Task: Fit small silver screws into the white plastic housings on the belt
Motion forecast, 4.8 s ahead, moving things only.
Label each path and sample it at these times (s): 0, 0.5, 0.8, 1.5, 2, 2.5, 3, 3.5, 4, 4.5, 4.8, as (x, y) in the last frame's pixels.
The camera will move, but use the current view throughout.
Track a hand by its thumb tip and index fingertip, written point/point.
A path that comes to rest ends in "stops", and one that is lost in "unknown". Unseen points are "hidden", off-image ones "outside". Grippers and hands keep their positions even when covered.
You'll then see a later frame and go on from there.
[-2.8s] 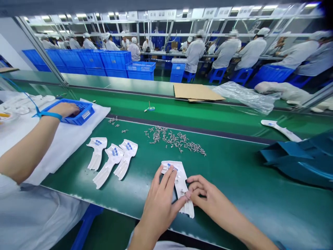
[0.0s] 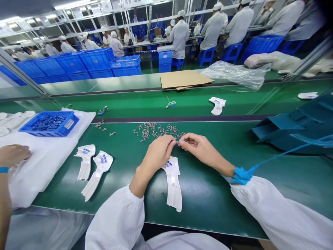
left hand: (174, 142)/(176, 145) (175, 141)/(176, 147) (176, 141)/(177, 147) (176, 144)/(178, 144) (177, 142)/(179, 143) (169, 155)/(172, 154) (159, 177)/(164, 176) (159, 176)/(165, 179) (159, 176)/(164, 179) (161, 178)/(165, 175) (166, 184)/(165, 174)
right hand: (179, 143)/(180, 144) (178, 144)/(178, 142) (179, 144)/(178, 141) (181, 145)/(177, 145) (196, 136)/(198, 140) outside (198, 131)/(192, 132) (196, 134)/(191, 137) (170, 144)/(168, 146) (163, 171)/(164, 176) (167, 175)/(171, 182)

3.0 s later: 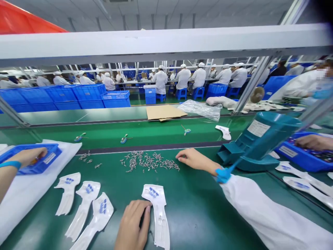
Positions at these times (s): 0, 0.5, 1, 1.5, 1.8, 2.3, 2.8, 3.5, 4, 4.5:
white plastic housing: (159, 212) (159, 212) (159, 212) (159, 212) (158, 216) (158, 212) (154, 214) (150, 216) (146, 215) (145, 217)
left hand: (148, 210)/(152, 209) (147, 210)/(153, 213) (147, 210)/(153, 212) (149, 211)/(153, 206) (154, 218)/(152, 205) (166, 233)/(159, 207) (167, 234)/(159, 207) (167, 233)/(159, 208) stops
right hand: (179, 159)/(175, 160) (179, 162)/(175, 165) (157, 173)/(156, 175) (151, 202)/(152, 208) (155, 205)/(159, 214) (159, 216)/(166, 224) (163, 216)/(166, 215) (147, 174)/(145, 177) (162, 223)/(167, 230) (164, 220)/(167, 226)

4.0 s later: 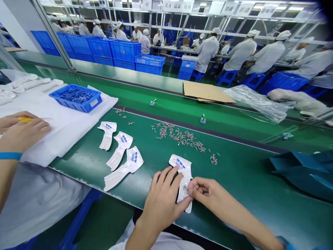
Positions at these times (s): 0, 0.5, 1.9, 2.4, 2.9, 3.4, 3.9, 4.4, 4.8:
white plastic housing: (184, 179) (186, 180) (219, 113) (323, 136) stops
white plastic housing: (127, 167) (127, 167) hidden hidden (177, 179) (179, 171) (176, 181) (179, 180) (179, 180)
white plastic housing: (121, 148) (121, 148) hidden hidden (145, 154) stops
right hand: (189, 190)/(191, 197) (190, 188)/(190, 193) (212, 116)/(213, 114) (180, 129)/(176, 128) (181, 141)/(179, 147) (184, 179)/(183, 187) (178, 192)/(180, 198) (182, 191)/(187, 198) (183, 189)/(184, 191)

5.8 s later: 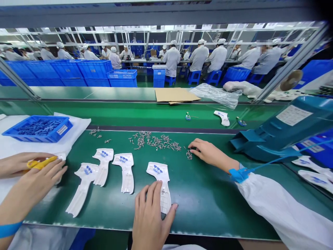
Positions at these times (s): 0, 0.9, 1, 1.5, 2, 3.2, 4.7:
white plastic housing: (162, 182) (162, 181) (162, 181) (162, 182) (161, 182) (178, 120) (199, 121)
white plastic housing: (126, 170) (126, 170) (126, 170) (126, 170) (126, 170) (124, 170) (157, 179)
left hand: (170, 202)/(161, 183) (162, 197)/(168, 193) (162, 198)/(167, 195) (168, 204)/(165, 187) (170, 203)/(165, 186) (135, 189)/(135, 178) (158, 197)/(163, 197)
right hand: (192, 150)/(189, 149) (167, 190)/(167, 197) (166, 192)/(167, 197) (167, 190)/(169, 197) (169, 190)/(170, 197) (181, 122)/(183, 123) (160, 193)/(163, 196)

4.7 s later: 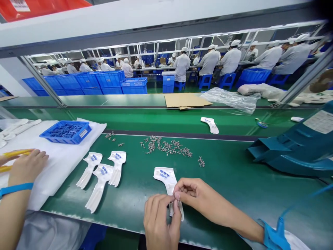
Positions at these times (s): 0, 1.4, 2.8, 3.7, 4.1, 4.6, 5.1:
white plastic housing: (169, 183) (170, 187) (168, 183) (169, 185) (167, 184) (167, 183) (169, 175)
left hand: (170, 201)/(174, 201) (175, 207)/(171, 187) (170, 201)/(175, 201) (178, 206)/(172, 187) (178, 206)/(174, 189) (176, 205)/(173, 189) (171, 199)/(169, 180)
right hand: (172, 197)/(174, 200) (181, 167)/(180, 169) (171, 194)/(174, 199) (179, 191)/(181, 198) (178, 191)/(180, 193) (173, 189)/(176, 187) (172, 186)/(175, 189)

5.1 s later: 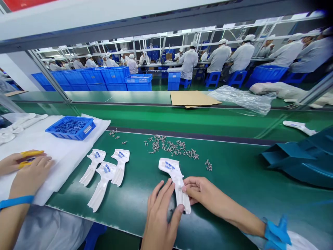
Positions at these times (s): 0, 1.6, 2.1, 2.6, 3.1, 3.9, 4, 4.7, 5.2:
white plastic housing: (176, 181) (238, 129) stops
white plastic housing: (120, 165) (182, 191) (180, 191) (179, 191) (181, 194) stops
left hand: (175, 203)/(174, 183) (184, 204)/(184, 193) (179, 220)/(189, 214) (183, 223)/(190, 214) (183, 218)/(182, 190) (188, 220)/(182, 190) (188, 219)/(182, 190) (186, 218)/(181, 190) (181, 210)/(182, 195)
right hand: (177, 190)/(180, 192) (207, 154)/(203, 154) (207, 155)/(202, 153) (206, 159)/(202, 160) (186, 207)/(188, 214) (184, 203)/(187, 211) (185, 202)/(188, 210) (204, 161)/(202, 160) (187, 184)/(189, 189)

